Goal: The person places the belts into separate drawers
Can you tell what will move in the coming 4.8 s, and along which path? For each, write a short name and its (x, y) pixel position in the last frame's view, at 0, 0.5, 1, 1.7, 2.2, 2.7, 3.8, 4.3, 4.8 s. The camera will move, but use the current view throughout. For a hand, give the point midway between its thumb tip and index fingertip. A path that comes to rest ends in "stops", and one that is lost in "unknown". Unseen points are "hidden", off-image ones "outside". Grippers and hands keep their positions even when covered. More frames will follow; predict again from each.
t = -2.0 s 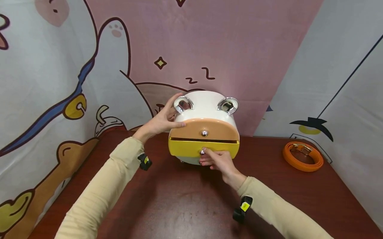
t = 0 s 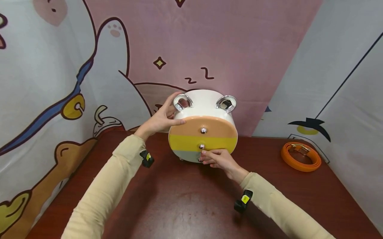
pale green drawer: (196, 157) (196, 157) (200, 156) (200, 156) (200, 155) (201, 157) (201, 161) (201, 163) (201, 166)
right hand: (206, 153) (206, 161) (204, 163) (200, 160) (200, 161) (200, 163) (199, 171) (199, 177) (199, 181)

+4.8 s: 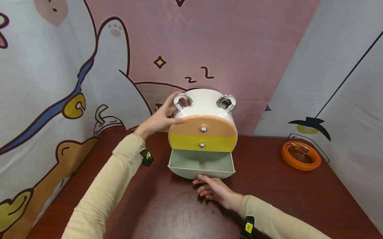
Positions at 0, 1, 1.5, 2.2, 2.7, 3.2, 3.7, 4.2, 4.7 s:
pale green drawer: (201, 165) (201, 169) (201, 171) stops
right hand: (199, 180) (199, 189) (199, 193) (199, 200) (205, 215) (222, 216) (237, 203) (245, 189) (252, 180)

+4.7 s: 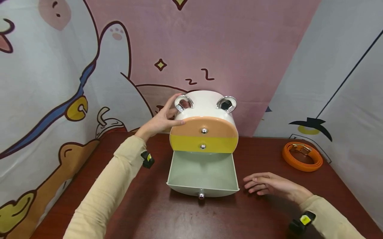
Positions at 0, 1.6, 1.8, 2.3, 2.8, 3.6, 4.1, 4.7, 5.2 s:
coiled orange belt: (302, 157) (302, 157) (302, 157) (302, 157) (302, 157) (301, 156) (298, 156) (290, 159) (286, 162)
right hand: (253, 180) (296, 152) (299, 152) (306, 153) unknown

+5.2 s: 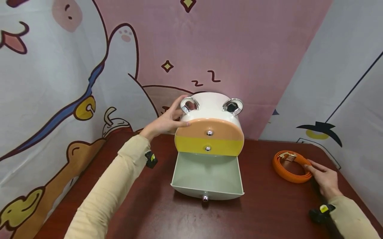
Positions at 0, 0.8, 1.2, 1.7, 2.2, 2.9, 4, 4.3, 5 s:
coiled orange belt: (293, 167) (290, 167) (287, 168) (281, 167) (277, 168) (269, 169) (252, 174) (246, 175) (233, 174)
right hand: (312, 161) (310, 161) (305, 159) (297, 157) (293, 156) (283, 155) (264, 158) (259, 158) (247, 159)

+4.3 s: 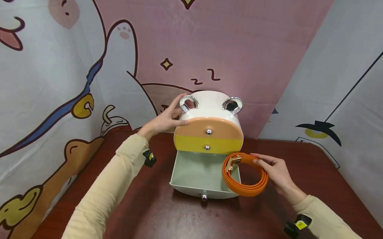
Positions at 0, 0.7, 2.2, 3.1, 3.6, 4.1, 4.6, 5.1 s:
coiled orange belt: (245, 174) (232, 173) (207, 170) (212, 172) stops
right hand: (258, 157) (246, 158) (224, 159) (218, 165) (213, 174) (212, 189) (210, 201) (210, 207)

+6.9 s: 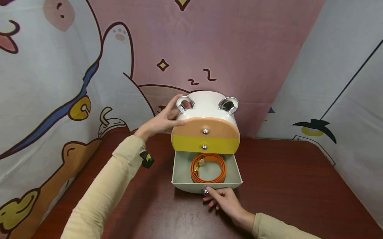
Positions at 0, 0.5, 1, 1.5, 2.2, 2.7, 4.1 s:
pale green drawer: (206, 174) (206, 172) (205, 170) (204, 168) (204, 165) (204, 162) (204, 157)
right hand: (209, 192) (208, 188) (207, 184) (207, 178) (206, 172) (207, 168) (207, 161)

